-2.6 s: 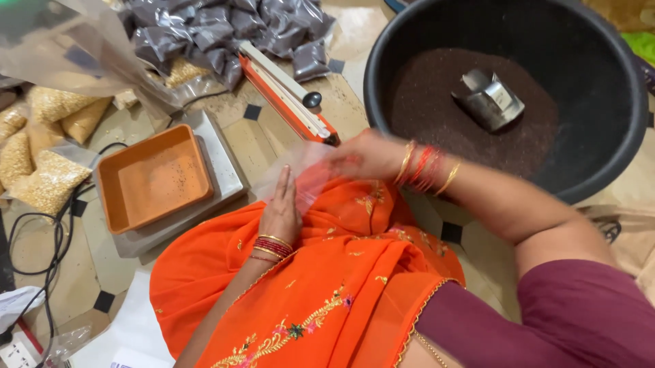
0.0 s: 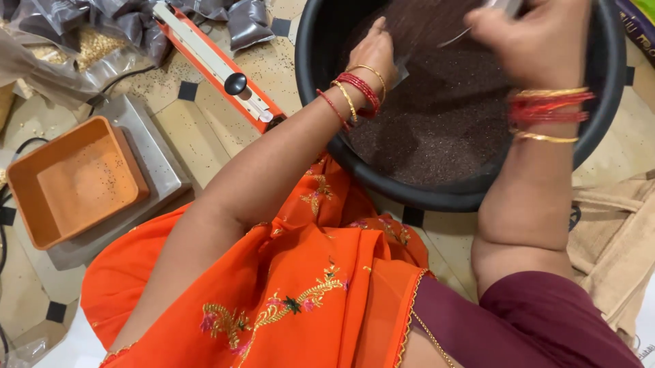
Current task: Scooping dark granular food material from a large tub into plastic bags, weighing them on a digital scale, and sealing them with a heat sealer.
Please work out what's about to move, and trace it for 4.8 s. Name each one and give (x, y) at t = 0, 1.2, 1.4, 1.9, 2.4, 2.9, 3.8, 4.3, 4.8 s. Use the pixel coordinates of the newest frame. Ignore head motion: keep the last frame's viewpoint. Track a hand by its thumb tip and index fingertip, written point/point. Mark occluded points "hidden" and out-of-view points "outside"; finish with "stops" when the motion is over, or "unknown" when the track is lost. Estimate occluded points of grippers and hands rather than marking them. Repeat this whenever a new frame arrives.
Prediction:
clear plastic bag: (397, 56) (376, 56) (378, 48) (376, 61) (389, 55) (385, 55) (446, 45) (200, 166) (155, 161)
steel scoop cup: hidden (413, 112) (429, 69) (389, 30) (436, 37) (441, 72) stops
left hand: (386, 71)/(387, 27) (368, 48)/(355, 25) (360, 74)/(346, 30) (366, 83)/(358, 46) (364, 84)/(356, 41) (378, 89)/(377, 89) outside (79, 158)/(49, 187) unknown

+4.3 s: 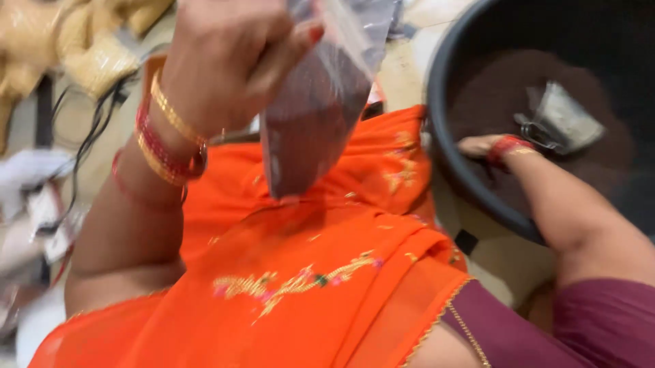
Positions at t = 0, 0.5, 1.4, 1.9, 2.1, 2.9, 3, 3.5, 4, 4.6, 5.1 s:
clear plastic bag: (317, 107) (268, 89) (210, 67) (214, 88) stops
right hand: (451, 150)/(453, 165) (470, 129)/(484, 137) (506, 112)/(507, 117) (533, 91)/(527, 112) (544, 91)/(540, 112) (571, 89)/(565, 107) (570, 89)/(563, 109) (554, 87)/(548, 102) (542, 91)/(539, 112) (535, 93)/(539, 106) (534, 94)/(534, 116)

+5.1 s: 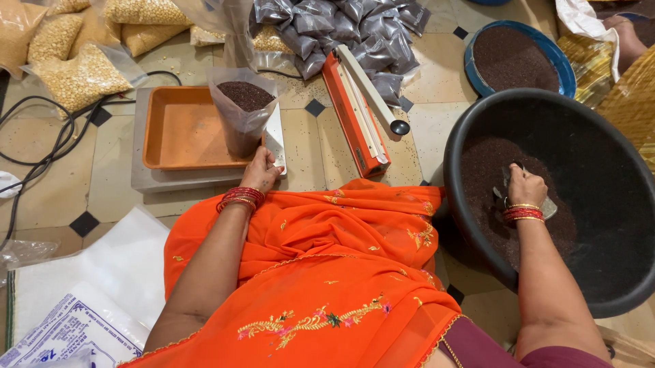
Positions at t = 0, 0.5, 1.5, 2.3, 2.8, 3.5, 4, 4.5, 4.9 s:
left hand: (282, 168)/(270, 162) (283, 169)/(271, 162) (283, 170)/(273, 166) (286, 173)/(276, 167) (286, 173)/(277, 168) (285, 173)/(282, 173) (283, 172)/(281, 173) (278, 167)/(276, 159) (252, 124)/(237, 113)
right hand: (515, 163)/(512, 181) (513, 165)/(511, 181) (506, 166)/(506, 184) (504, 165)/(504, 189) (509, 165)/(510, 191) (492, 178)/(502, 179) (460, 185)/(462, 182) (458, 180)/(457, 175) (473, 171)/(477, 175)

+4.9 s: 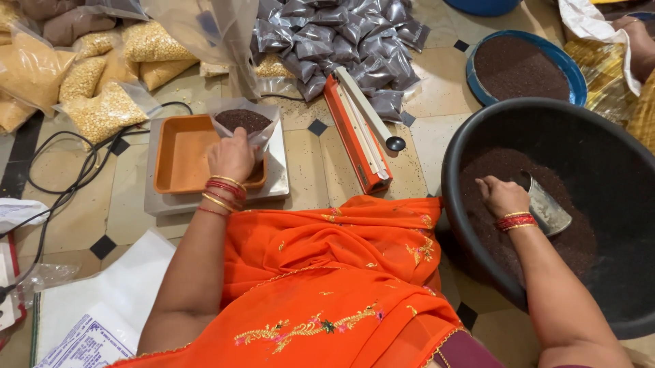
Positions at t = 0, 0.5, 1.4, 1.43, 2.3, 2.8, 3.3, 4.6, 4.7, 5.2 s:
clear plastic bag: (248, 131) (244, 128) (328, 178) (328, 176) (331, 180) (332, 180) (333, 183) (320, 191) (321, 192) (325, 189)
left hand: (255, 144)/(240, 134) (242, 94)/(228, 112) (318, 183)/(311, 185) (318, 184)/(312, 186) (310, 167)/(302, 168) (311, 164)/(311, 160) (307, 156)/(309, 165) stops
right hand: (478, 180)/(484, 184) (489, 174)/(489, 183) (448, 175)/(463, 150) (440, 174)/(451, 152) (363, 178)/(375, 179) (363, 177)/(360, 173) (366, 177)/(367, 176) (332, 179)/(337, 176) (332, 180)/(338, 177) (347, 180)/(350, 179)

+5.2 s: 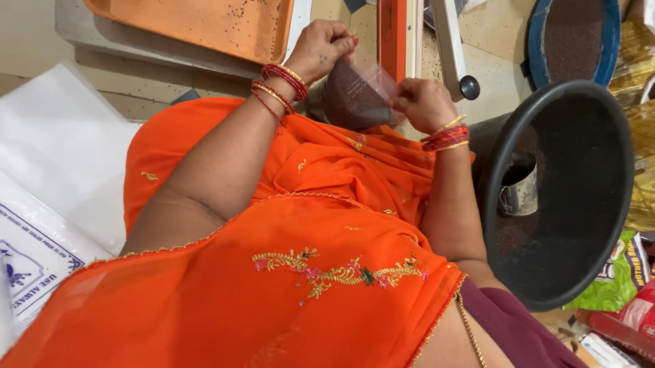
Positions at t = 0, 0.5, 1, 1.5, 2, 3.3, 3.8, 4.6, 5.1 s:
clear plastic bag: (358, 94) (356, 94) (361, 96) (358, 95) (360, 94) (386, 82) (391, 61) (386, 60) (379, 65)
left hand: (355, 38)/(352, 48) (357, 38)/(352, 50) (357, 38)/(353, 50) (359, 40)/(353, 52) (355, 52)/(352, 61) (348, 132)/(356, 129) (352, 122)/(362, 104) (357, 127)/(363, 104) (355, 129)/(360, 104)
right hand: (391, 98)/(393, 97) (380, 93)/(387, 89) (405, 118)/(406, 113) (377, 92)/(391, 81) (367, 93)/(375, 91) (423, 69)/(424, 75) (433, 59)/(431, 72) (428, 58)/(429, 71) (421, 98)/(430, 102)

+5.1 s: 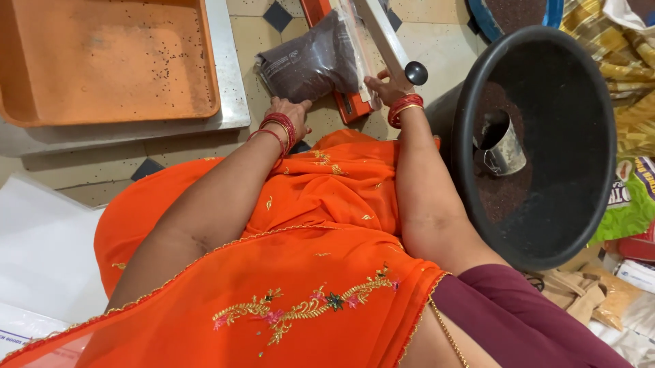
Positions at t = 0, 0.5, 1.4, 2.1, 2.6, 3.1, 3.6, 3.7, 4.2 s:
clear plastic bag: (312, 63) (309, 64) (335, 71) (335, 71) (335, 71) (337, 66) (330, 67) (331, 67) (338, 71)
heat sealer lever with black knob: (385, 33) (376, 40) (365, 38) (362, 43) (370, 48) (383, 17) stops
left hand: (311, 132)/(309, 104) (309, 131)/(308, 107) (304, 141)/(301, 120) (322, 129)/(324, 128) (306, 94)/(303, 91) (302, 91)/(294, 77) (301, 92)/(291, 73) stops
right hand: (371, 76)/(381, 76) (405, 46)/(399, 46) (386, 65)/(381, 82) (390, 61)/(378, 78) (404, 66)/(388, 82) (431, 68)/(406, 66) (342, 74)/(359, 62) (336, 78)/(356, 62) (329, 89)/(318, 97)

